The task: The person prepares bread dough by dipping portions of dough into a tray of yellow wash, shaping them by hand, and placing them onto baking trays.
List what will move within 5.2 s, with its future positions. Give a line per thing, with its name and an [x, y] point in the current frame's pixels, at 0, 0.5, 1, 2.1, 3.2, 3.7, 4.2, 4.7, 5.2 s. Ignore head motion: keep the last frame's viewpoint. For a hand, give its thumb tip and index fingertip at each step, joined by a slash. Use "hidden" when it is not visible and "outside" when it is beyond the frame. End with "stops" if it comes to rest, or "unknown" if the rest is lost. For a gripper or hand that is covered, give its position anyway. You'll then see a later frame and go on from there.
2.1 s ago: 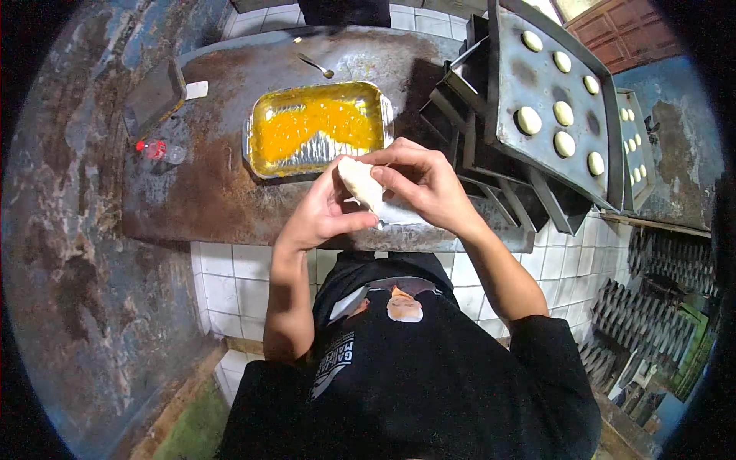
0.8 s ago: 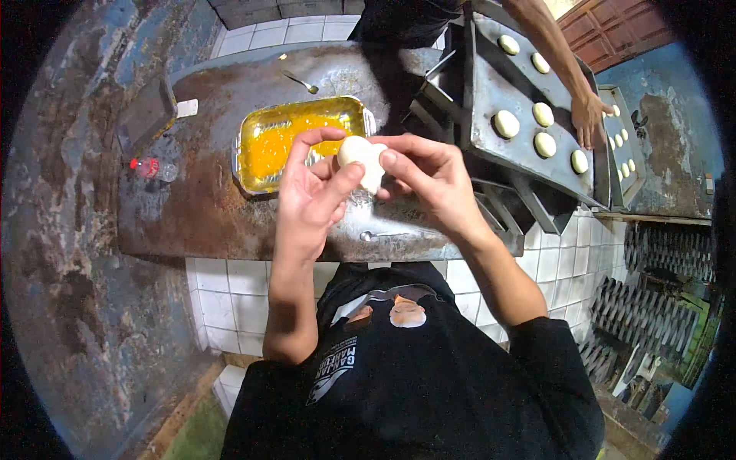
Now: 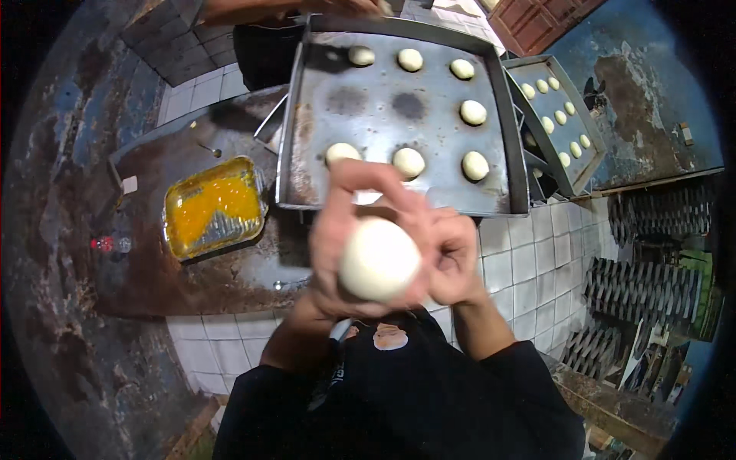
pale dough ball: [378, 259] [427, 112] [405, 109] stops
pale dough ball: hidden hidden hidden [456, 157] [333, 224] [186, 268] [213, 286] [192, 294] [173, 310]
metal baking tray: [400, 117] [400, 117] [400, 117] [428, 84] [403, 109] stops
small metal spoon: [287, 284] [287, 284] [287, 284] [287, 284] [287, 284] [287, 284] [274, 274] [261, 265] [210, 223]
left hand: [435, 252]/[392, 187] [425, 148]/[394, 84] [401, 192]/[374, 150] [443, 107]/[435, 87] [299, 188]/[339, 203] [161, 253]/[181, 250] [234, 294]/[219, 266] [197, 291]/[196, 283] [176, 303]/[177, 299]
right hand: [393, 279]/[385, 247] [426, 128]/[419, 100] [396, 86]/[385, 82] [453, 168]/[448, 144] [340, 244]/[338, 218] [177, 228]/[187, 237] [181, 259]/[208, 255] [281, 271]/[273, 262] [225, 220]/[216, 216]

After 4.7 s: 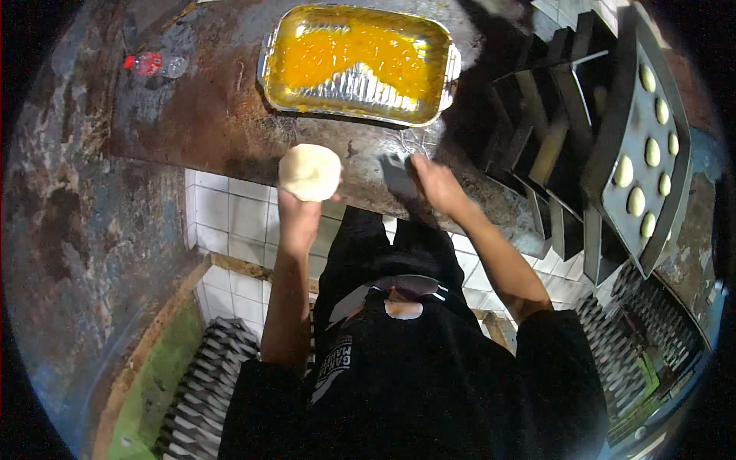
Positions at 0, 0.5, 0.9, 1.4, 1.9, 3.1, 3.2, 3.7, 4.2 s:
pale dough ball: [309, 171] [259, 185] [264, 172] [318, 138] [366, 147] [419, 171] [414, 172] [467, 188] [590, 331]
small metal spoon: [399, 159] [347, 73] [350, 96] [330, 136] [416, 189] stops
left hand: [324, 172]/[320, 156] [269, 176]/[268, 166] [289, 174]/[277, 162] [342, 146]/[322, 125] [390, 169]/[383, 151] [441, 206]/[437, 155] [434, 196]/[434, 149] [511, 231]/[496, 163] [619, 383]/[671, 339]
right hand: [422, 178]/[414, 161] [371, 80]/[359, 68] [365, 97]/[362, 94] [384, 163]/[357, 141] [422, 187]/[432, 156] [475, 223]/[474, 164] [453, 261]/[490, 157] [498, 242]/[497, 205] [607, 340]/[621, 312]

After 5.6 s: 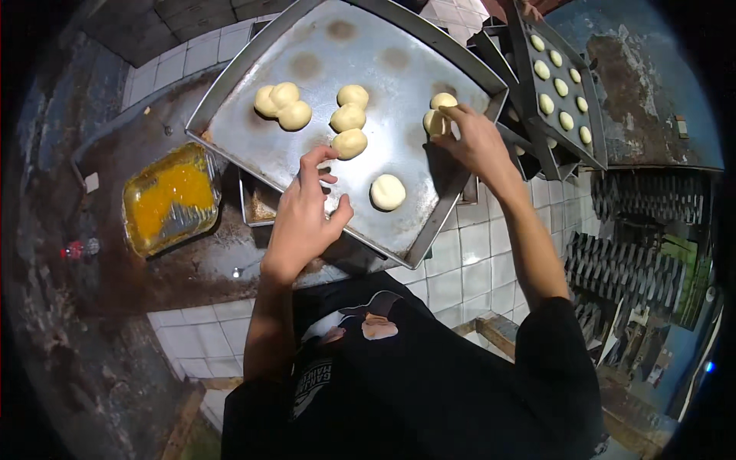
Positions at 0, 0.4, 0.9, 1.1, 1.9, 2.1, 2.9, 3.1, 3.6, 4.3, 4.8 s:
pale dough ball: [435, 122] [407, 149] [335, 185] [256, 213] [116, 277] [159, 276] [146, 307] [144, 311] [147, 297] [142, 270] [157, 278]
small metal spoon: [245, 273] [245, 273] [245, 273] [245, 273] [245, 273] [223, 255] [168, 203] [173, 206] [186, 228] [172, 264] [209, 268]
left hand: [345, 199]/[328, 154] [340, 193]/[334, 158] [255, 145]/[324, 147] [216, 151]/[269, 185] [95, 248]/[115, 226] [178, 282]/[168, 261] [156, 306]/[147, 297] [157, 309]/[147, 300] [157, 298]/[146, 290] [151, 266]/[144, 259] [176, 288]/[175, 268]
right hand: [432, 137]/[438, 118] [418, 170]/[414, 157] [356, 213]/[357, 160] [275, 237]/[273, 200] [96, 260]/[108, 259] [146, 247]/[167, 244] [185, 203]/[177, 199] [190, 204]/[179, 199] [196, 224]/[191, 219] [196, 271]/[177, 261] [161, 303]/[137, 260]

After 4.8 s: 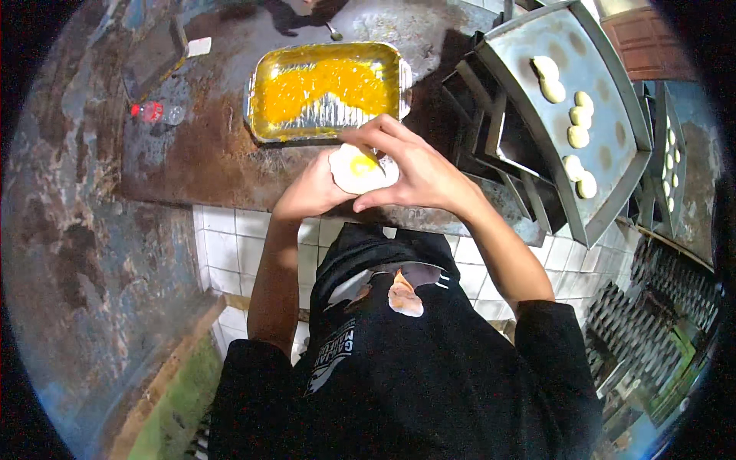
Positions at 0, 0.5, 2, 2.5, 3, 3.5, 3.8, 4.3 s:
pale dough ball: [363, 167] [347, 155] [481, 166] [587, 220] [614, 185] [611, 166] [609, 156] [609, 156]
pale dough ball: [574, 168] [574, 168] [574, 168] [574, 168] [574, 168] [574, 168] [574, 171] [589, 153]
small metal spoon: [374, 180] [394, 196] stops
left hand: [371, 188]/[372, 164] [350, 159]/[363, 144] [561, 207]/[556, 138] [635, 254]/[639, 201] [622, 203]/[633, 167] [578, 134]/[582, 104] [571, 120]/[574, 104] [589, 118]/[589, 124]
right hand: [363, 201]/[352, 131] [369, 182]/[371, 101] [500, 182]/[509, 137] [605, 255]/[609, 226] [630, 207]/[634, 184] [602, 153]/[608, 129] [587, 186]/[584, 169] [604, 158]/[594, 142]

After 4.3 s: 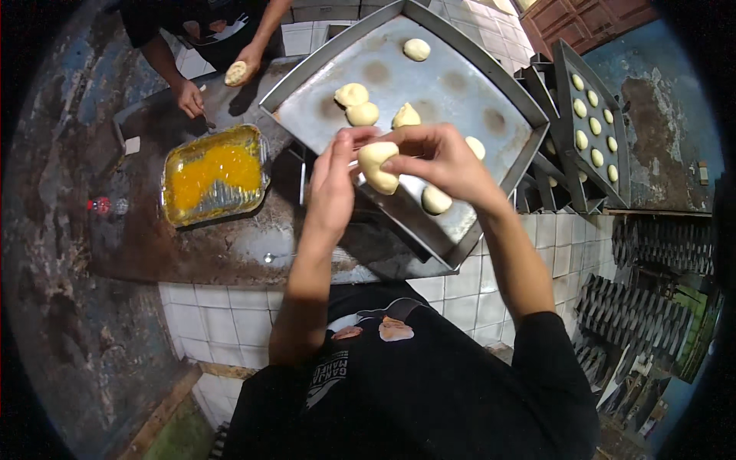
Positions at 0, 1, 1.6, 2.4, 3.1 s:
pale dough ball: [378, 166] [190, 217] [192, 255] [183, 267] [183, 246]
small metal spoon: [277, 256] [277, 256] [272, 255] [229, 204] [182, 217]
left hand: [341, 132]/[370, 134] [217, 199]/[217, 182] [195, 257]/[191, 253] [187, 267]/[178, 264] [191, 239]/[188, 240]
right hand: [389, 163]/[376, 150] [163, 211]/[168, 190] [289, 260]/[284, 254] [243, 202]/[244, 195] [204, 215]/[204, 215]

